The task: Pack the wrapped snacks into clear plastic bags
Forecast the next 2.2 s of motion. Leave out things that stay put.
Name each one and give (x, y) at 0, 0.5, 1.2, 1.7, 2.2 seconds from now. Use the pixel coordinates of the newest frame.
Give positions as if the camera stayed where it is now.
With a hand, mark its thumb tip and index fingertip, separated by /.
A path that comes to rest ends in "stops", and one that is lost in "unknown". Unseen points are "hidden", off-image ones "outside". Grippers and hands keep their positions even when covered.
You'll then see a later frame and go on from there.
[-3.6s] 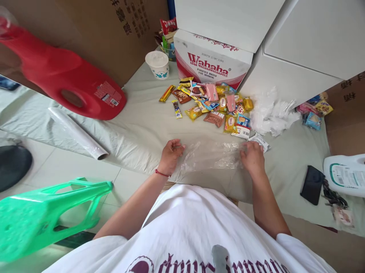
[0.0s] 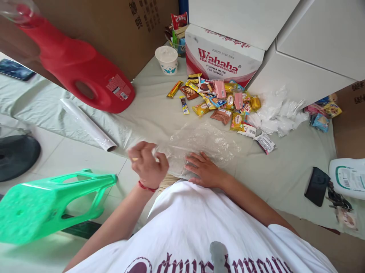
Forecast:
clear plastic film bag: (202, 146) (209, 151) (207, 151) stops
reddish-brown snack packet: (221, 116) (221, 116) (221, 116) (224, 115) (207, 143)
left hand: (165, 153)/(162, 146) (195, 136)/(198, 128) (193, 136)/(194, 125) stops
right hand: (189, 182)/(184, 168) (225, 186)/(217, 188) (227, 140)/(225, 135) (224, 123)/(225, 112) (218, 126)/(216, 123)

